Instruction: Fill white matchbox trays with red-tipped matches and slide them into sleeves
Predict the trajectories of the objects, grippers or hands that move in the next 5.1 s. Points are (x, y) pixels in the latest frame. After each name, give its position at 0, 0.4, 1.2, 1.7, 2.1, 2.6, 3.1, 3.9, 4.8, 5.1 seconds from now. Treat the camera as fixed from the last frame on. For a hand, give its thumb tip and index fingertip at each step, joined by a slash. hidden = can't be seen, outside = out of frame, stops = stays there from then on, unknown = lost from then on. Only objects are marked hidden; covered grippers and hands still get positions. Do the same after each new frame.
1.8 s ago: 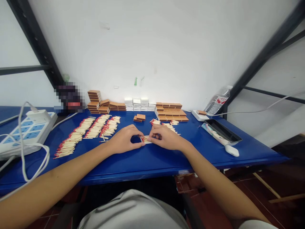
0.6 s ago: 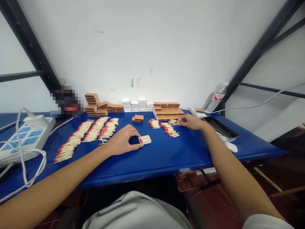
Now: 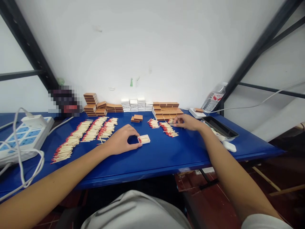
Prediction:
red-tipped match: hidden (173, 123) (143, 136) hidden hidden hidden hidden hidden hidden hidden
red-tipped match: hidden hidden hidden hidden hidden hidden hidden hidden (174, 121) (165, 123)
right hand: (172, 126)/(175, 125) (172, 124)/(177, 125) (147, 138)/(148, 139) (174, 120)/(177, 121) (173, 124)/(177, 125) (171, 126)/(176, 126) (172, 123)/(176, 125) (152, 125)/(154, 127) (172, 124)/(176, 125) (165, 124)/(168, 125)

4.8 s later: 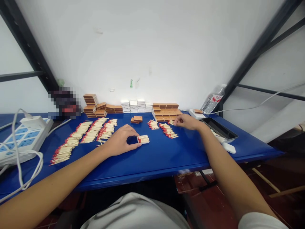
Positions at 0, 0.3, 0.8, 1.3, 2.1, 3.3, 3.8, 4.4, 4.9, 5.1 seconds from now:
red-tipped match: (173, 123) (165, 124) (143, 136) hidden hidden hidden hidden hidden hidden hidden
red-tipped match: hidden hidden hidden hidden (173, 125) (143, 135) (144, 136) hidden hidden hidden
right hand: (172, 126)/(176, 126) (165, 126)/(168, 127) (148, 136)/(147, 138) (170, 120)/(174, 122) (174, 127)/(177, 127) (148, 134)/(150, 136) (147, 135)/(149, 137) (172, 128)/(177, 128) (175, 128)/(178, 127) (174, 127)/(179, 128)

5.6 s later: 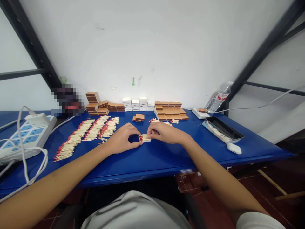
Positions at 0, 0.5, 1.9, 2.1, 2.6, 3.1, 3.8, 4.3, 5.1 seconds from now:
right hand: (150, 136)/(150, 138) (149, 139)/(150, 140) (175, 123)/(178, 123) stops

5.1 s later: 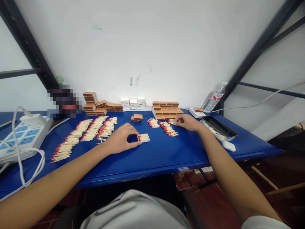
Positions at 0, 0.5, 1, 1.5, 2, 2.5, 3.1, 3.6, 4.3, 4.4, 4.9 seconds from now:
red-tipped match: (172, 123) (166, 123) (144, 135) hidden hidden hidden hidden hidden hidden hidden hidden
red-tipped match: hidden hidden hidden hidden hidden (174, 122) (144, 134) hidden hidden hidden hidden
right hand: (171, 124)/(176, 124) (165, 122)/(169, 124) (148, 131)/(150, 133) (171, 123)/(175, 124) (173, 125)/(177, 125) (174, 124)/(178, 124) (149, 134)/(150, 135) (153, 127)/(155, 129) (173, 123)/(178, 124) stops

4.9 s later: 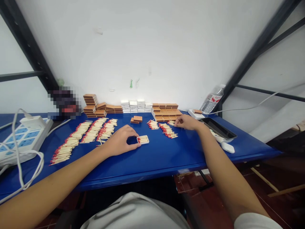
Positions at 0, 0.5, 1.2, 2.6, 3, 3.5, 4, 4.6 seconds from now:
red-tipped match: hidden (171, 124) (168, 122) (142, 136) (141, 138) hidden hidden hidden
right hand: (173, 127)/(176, 127) (172, 126)/(174, 126) (168, 124)/(172, 125) (144, 137)/(147, 137) (141, 137)/(144, 137) (142, 139)/(143, 139) (141, 140)/(142, 140) (139, 124)/(140, 118)

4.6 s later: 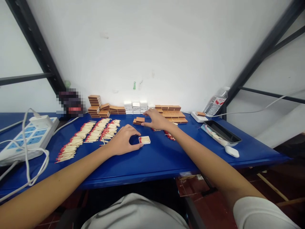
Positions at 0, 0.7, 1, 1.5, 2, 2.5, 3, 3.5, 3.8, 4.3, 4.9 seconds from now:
white matchbox tray: (145, 140) (137, 127) (138, 128) (136, 129) (136, 130) (137, 128) (136, 128) (136, 126) (135, 125) (134, 124) (130, 132)
brown matchbox sleeve: (140, 120) (148, 128) (147, 126) (147, 127) (146, 127) (146, 125) (145, 126) (145, 124) (145, 123) (142, 125) (136, 132)
left hand: (144, 145)/(143, 138) (136, 131)/(132, 129) (137, 133)/(133, 131) (135, 135)/(132, 132) (135, 135)/(133, 132) (136, 134)/(133, 129) (137, 132)/(136, 129) (136, 129)/(137, 126) (135, 128)/(136, 125) (134, 126)/(135, 123) (136, 140)/(141, 126)
right hand: (142, 125)/(143, 119) (152, 132)/(149, 127) (150, 133)/(147, 126) (149, 132)/(146, 126) (148, 131)/(145, 124) (147, 130)/(145, 123) (147, 128)/(144, 123) (147, 127)/(145, 123) (147, 125)/(144, 122) (144, 127)/(142, 123) (139, 133)/(130, 128)

